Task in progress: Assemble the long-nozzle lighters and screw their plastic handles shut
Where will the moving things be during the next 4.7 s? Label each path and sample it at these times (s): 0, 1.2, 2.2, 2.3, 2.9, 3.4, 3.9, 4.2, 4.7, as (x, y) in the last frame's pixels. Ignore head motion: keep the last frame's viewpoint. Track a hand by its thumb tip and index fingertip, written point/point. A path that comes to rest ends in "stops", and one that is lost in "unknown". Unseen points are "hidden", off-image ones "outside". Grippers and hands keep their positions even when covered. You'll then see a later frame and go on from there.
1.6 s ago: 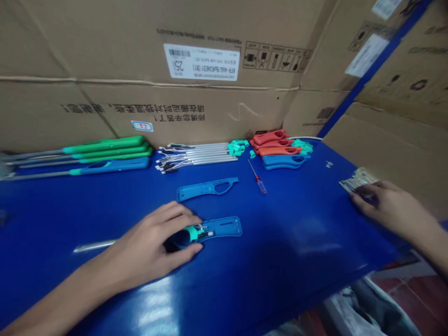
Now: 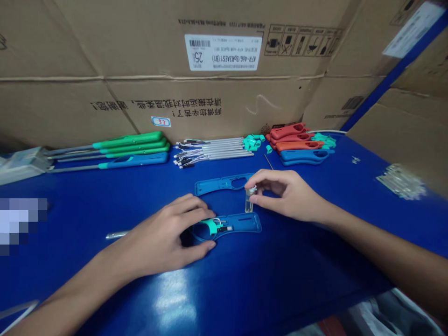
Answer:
clear plastic fuel tank: (249, 200) (248, 203) (270, 189) (268, 191) (268, 195) (268, 200) stops
right hand: (250, 198)/(246, 191) (246, 200)/(249, 188) (260, 166)/(260, 195) (255, 171)/(264, 199) (257, 179)/(263, 202) (252, 183)/(270, 207) (254, 183)/(267, 210) stops

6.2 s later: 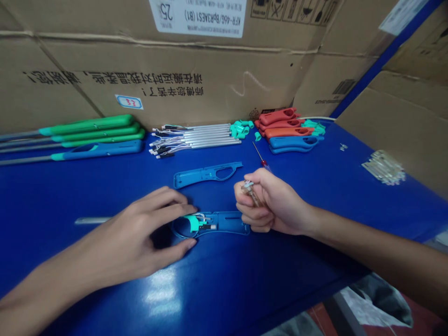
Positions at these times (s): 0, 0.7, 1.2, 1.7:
open blue long-nozzle lighter with green trigger: (194, 223) (193, 224) (194, 226) (200, 241)
clear plastic fuel tank: (253, 195) (243, 183) (238, 188) (233, 187)
left hand: (196, 238)/(203, 216) (193, 235)/(201, 214) (194, 240)/(200, 220) (201, 250)/(210, 230)
right hand: (241, 182)/(254, 201) (238, 187)/(233, 184) (236, 192)/(228, 182) (210, 218)/(211, 253)

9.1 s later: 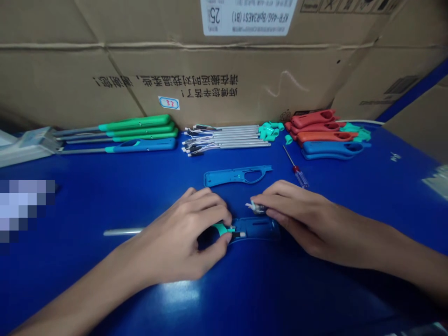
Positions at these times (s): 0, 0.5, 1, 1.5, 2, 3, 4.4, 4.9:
open blue long-nozzle lighter with green trigger: (220, 230) (221, 231) (220, 230) (218, 235) (216, 244) (217, 246) (215, 242) (214, 248)
clear plastic fuel tank: (261, 209) (256, 222) (254, 223) (255, 233) (252, 244) (258, 244) stops
left hand: (227, 232)/(231, 231) (229, 231)/(230, 232) (227, 230)/(230, 232) (227, 237)/(231, 238) (223, 248)/(228, 247) (221, 250)/(227, 248) (218, 242)/(227, 246) (214, 257)/(229, 261)
right hand: (272, 212)/(252, 214) (273, 226)/(249, 226) (270, 227)/(250, 230) (267, 233)/(251, 241) (267, 244)/(248, 250) (264, 246)/(243, 249) (262, 247)/(244, 246) (261, 248)/(244, 251)

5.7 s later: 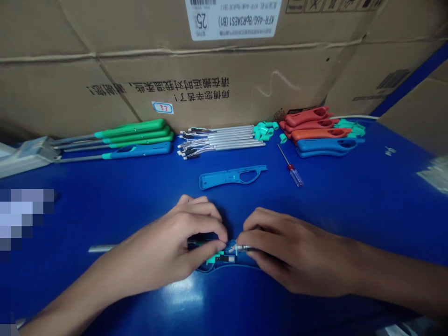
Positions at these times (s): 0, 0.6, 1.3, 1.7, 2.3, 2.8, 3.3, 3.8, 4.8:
open blue long-nozzle lighter with green trigger: (211, 259) (212, 257) (218, 246) stops
clear plastic fuel tank: (246, 248) (242, 240) (244, 230) (244, 229) (244, 231) stops
left hand: (222, 240)/(225, 250) (220, 234)/(230, 238) (220, 227)/(233, 195) (219, 228)/(234, 198) (219, 228)/(236, 201) (221, 229)/(236, 203) (221, 230)/(236, 205) (222, 230)/(237, 207) (222, 229)/(237, 203)
right hand: (254, 249)/(236, 249) (253, 248)/(234, 240) (250, 235)/(238, 238) (250, 235)/(238, 235) (251, 235)/(236, 234) (251, 236)/(236, 236) (250, 238)/(238, 241) (249, 238)/(238, 242) (245, 239)/(235, 243)

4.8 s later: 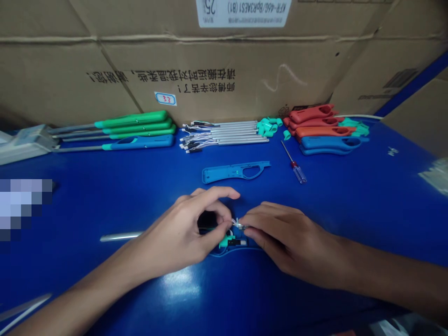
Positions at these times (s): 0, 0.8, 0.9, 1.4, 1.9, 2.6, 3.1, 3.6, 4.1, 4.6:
open blue long-nozzle lighter with green trigger: (223, 242) (221, 237) (220, 235) (228, 231) (225, 233) (227, 231) (227, 225) (222, 229) (222, 231) (223, 240)
clear plastic fuel tank: (244, 227) (245, 228) (244, 228) (244, 226) (247, 224) (248, 225) (248, 226) (253, 226) (261, 236) (256, 244)
left hand: (226, 223)/(242, 197) (232, 236)/(236, 228) (233, 235)/(235, 230) (233, 231)/(235, 230) (233, 234)/(242, 231) (232, 232)/(244, 234) (231, 236)/(241, 238) (228, 246)/(236, 222) (223, 239)/(234, 223) (251, 248)/(242, 243)
right hand: (249, 233)/(239, 237) (249, 234)/(240, 232) (248, 235)/(241, 233) (252, 232)/(242, 231) (252, 228)/(244, 230) (251, 231)/(244, 230) (253, 230)/(244, 232) (253, 240)/(246, 227) (256, 245)/(250, 238) (255, 246)/(247, 236)

